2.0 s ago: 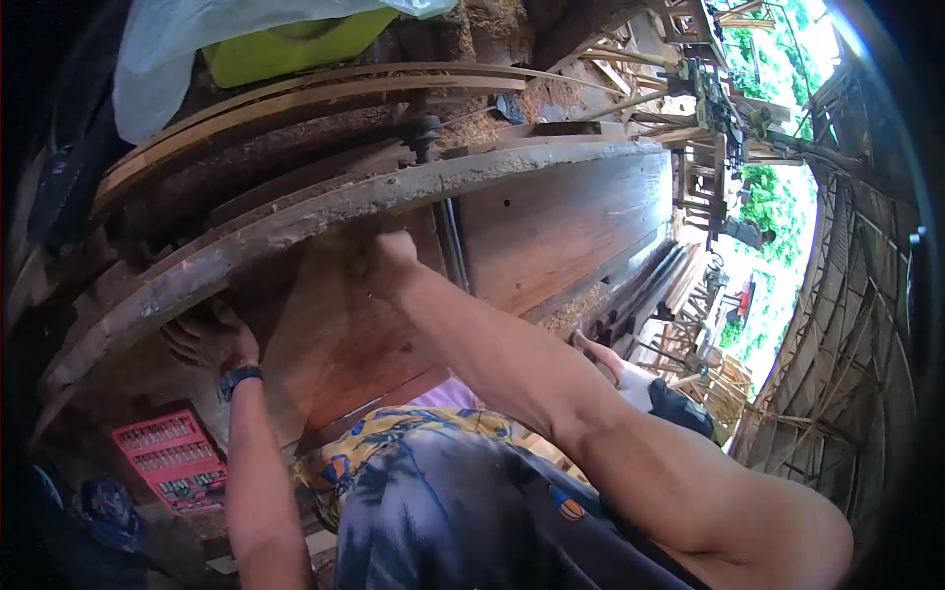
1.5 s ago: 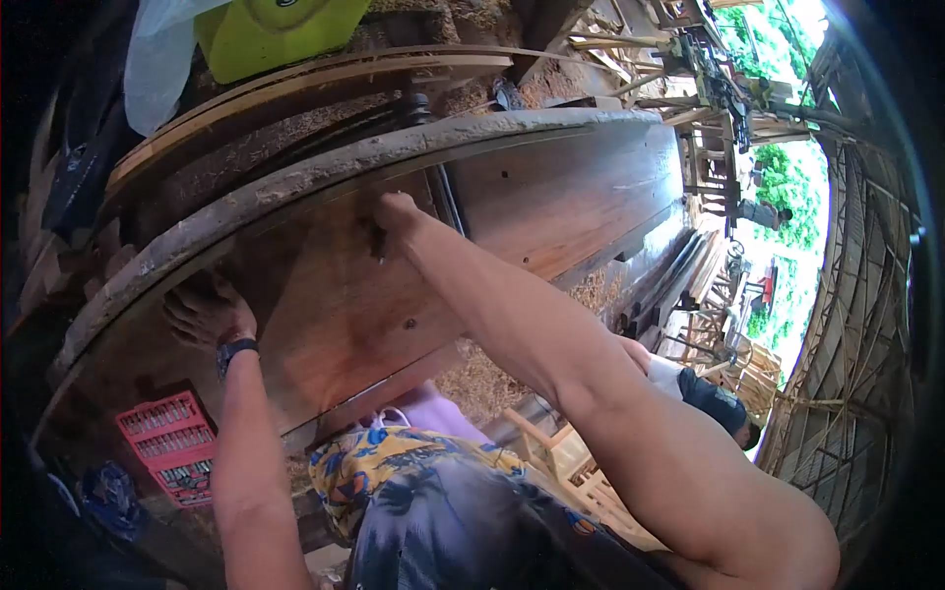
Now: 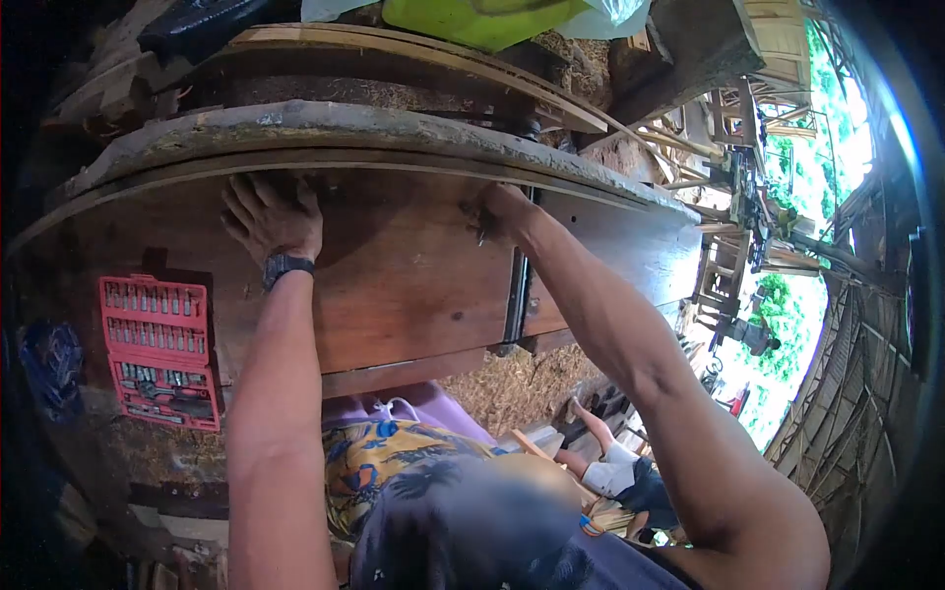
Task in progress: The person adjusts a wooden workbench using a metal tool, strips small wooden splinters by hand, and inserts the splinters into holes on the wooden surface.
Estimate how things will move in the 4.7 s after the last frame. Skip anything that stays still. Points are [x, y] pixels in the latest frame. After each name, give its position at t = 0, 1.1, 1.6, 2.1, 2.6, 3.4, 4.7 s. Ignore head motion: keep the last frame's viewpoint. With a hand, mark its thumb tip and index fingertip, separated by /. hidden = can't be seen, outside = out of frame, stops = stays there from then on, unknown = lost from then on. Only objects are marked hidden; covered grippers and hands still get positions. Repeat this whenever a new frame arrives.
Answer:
metal T-handle socket wrench: [481, 224] hidden [488, 204] [470, 203] [481, 212] [482, 203] [475, 204]
left hand: [300, 182]/[249, 167] [295, 191]/[271, 184] [476, 218]/[478, 196] [481, 216]/[466, 201] [473, 213]/[463, 201] [472, 212]/[466, 194] [474, 211]/[472, 193]
right hand: [471, 185]/[463, 195] [473, 219]/[462, 198] [509, 200]/[513, 199] [483, 216]/[474, 197] [492, 195]/[479, 220] [492, 209]/[499, 185] [483, 208]/[487, 183]

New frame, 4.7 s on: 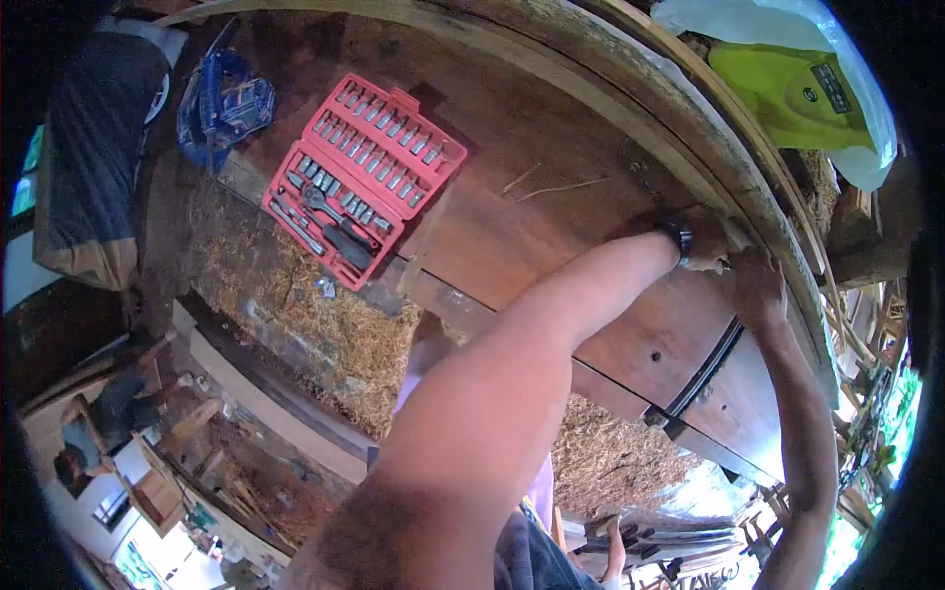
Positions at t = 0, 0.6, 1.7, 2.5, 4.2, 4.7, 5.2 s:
right hand: [731, 273]/[742, 254] [726, 269]/[737, 269] [729, 268]/[740, 250] [748, 272]/[759, 270] [754, 275]/[761, 266] [748, 264]/[752, 248] [752, 279]/[750, 263]

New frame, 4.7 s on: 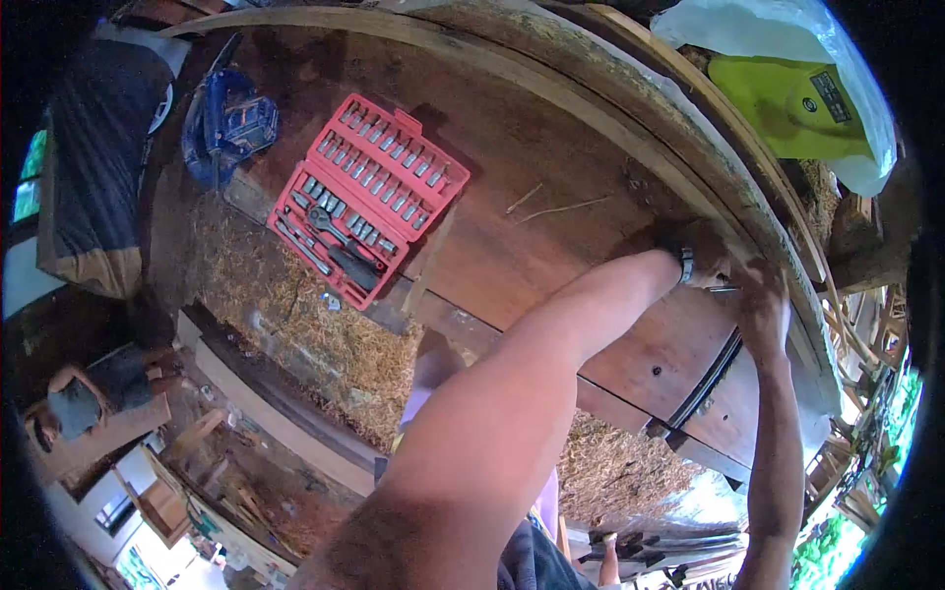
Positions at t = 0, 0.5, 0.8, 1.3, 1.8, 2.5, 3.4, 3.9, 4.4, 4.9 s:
right hand: [747, 280]/[751, 264] [751, 294]/[749, 279] [751, 297]/[751, 287] [755, 294]/[759, 276] [750, 298]/[747, 283] [749, 299]/[743, 286] [755, 298]/[755, 282] [745, 292]/[746, 271] [746, 292]/[745, 278] [742, 293]/[746, 286]

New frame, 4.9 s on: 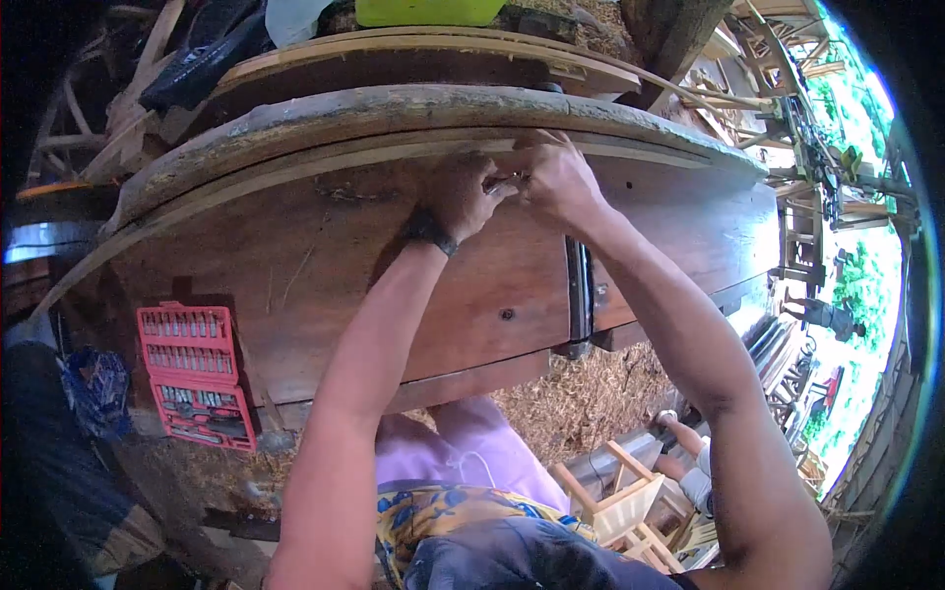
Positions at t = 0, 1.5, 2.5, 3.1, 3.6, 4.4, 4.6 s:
metal T-handle socket wrench: [505, 178] [496, 182] [495, 185] [501, 186] [479, 162] [488, 169] [503, 175]
right hand: [515, 184]/[517, 171] [528, 167]/[533, 159] [525, 168]/[526, 145] [505, 172]/[511, 137] [502, 187]/[508, 167] [532, 166]/[527, 142] [517, 178]/[507, 152]

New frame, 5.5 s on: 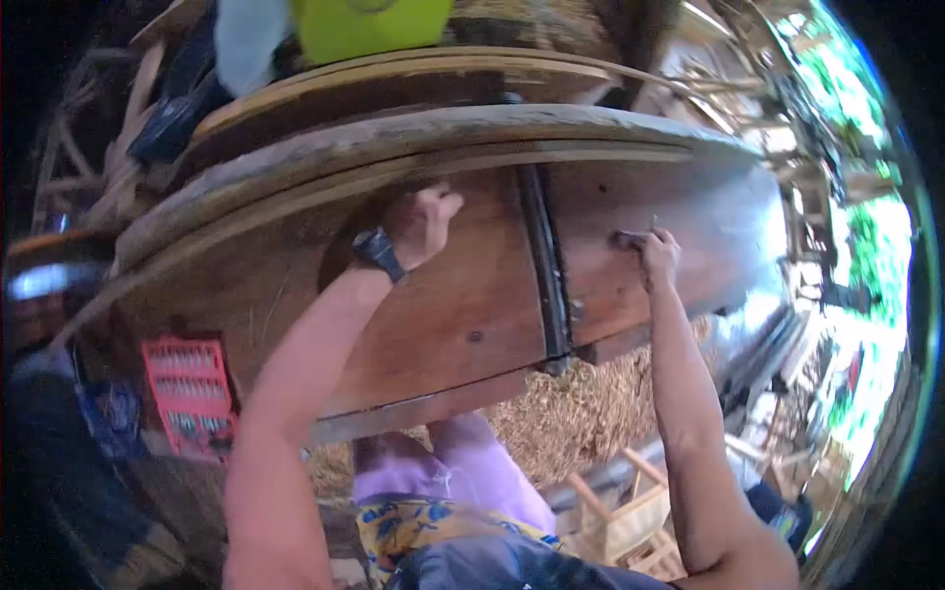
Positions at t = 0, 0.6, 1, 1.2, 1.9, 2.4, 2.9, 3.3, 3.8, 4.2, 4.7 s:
thin wooden splinter: hidden hidden hidden hidden hidden [444, 222] [443, 288] [455, 308] [447, 204] [452, 204] hidden
left hand: [457, 211]/[452, 207] [465, 215]/[443, 205] [457, 208]/[439, 201] [471, 212]/[446, 204] [461, 199]/[440, 195] [453, 198]/[423, 199] [439, 302]/[424, 310] [445, 317]/[438, 316] [444, 202]/[434, 205] stops
right hand: [646, 229]/[649, 228] [659, 244]/[673, 239] [659, 244]/[678, 240] [658, 244]/[677, 240] stops

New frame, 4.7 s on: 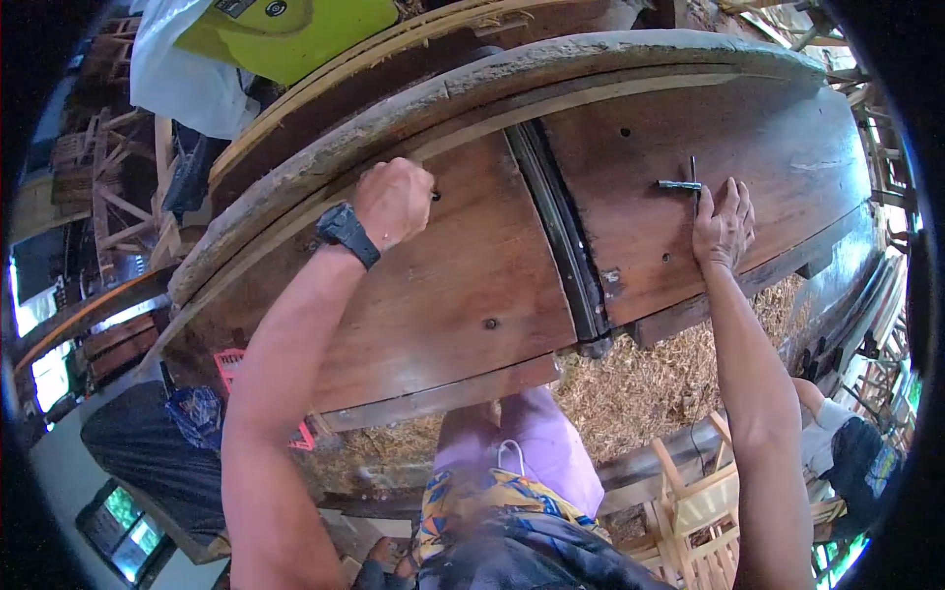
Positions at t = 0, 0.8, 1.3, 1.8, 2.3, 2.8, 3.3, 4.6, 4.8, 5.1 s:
left hand: [424, 193]/[416, 195] [413, 189]/[406, 186] [420, 200]/[415, 203] [433, 193]/[434, 209] [429, 189]/[435, 203] [415, 195]/[412, 194] [418, 191]/[415, 191] [426, 200]/[422, 201] [432, 197]/[424, 198] [431, 185]/[419, 185]

